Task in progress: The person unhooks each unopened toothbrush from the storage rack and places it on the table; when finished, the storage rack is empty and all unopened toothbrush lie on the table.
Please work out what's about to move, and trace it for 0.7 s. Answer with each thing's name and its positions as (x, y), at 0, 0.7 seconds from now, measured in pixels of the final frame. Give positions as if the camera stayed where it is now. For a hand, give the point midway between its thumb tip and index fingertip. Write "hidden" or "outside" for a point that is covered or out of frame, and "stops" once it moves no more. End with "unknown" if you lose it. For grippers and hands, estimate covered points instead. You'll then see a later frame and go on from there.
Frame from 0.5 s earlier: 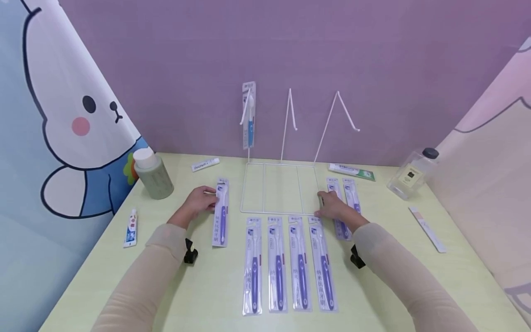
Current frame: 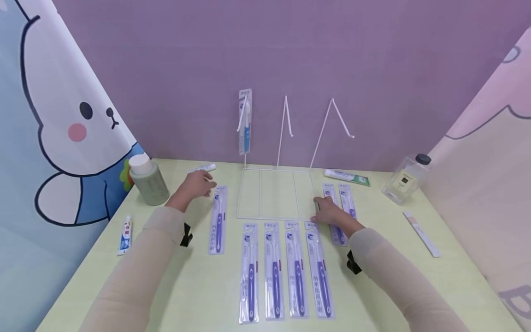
left hand: (211, 182) (232, 142)

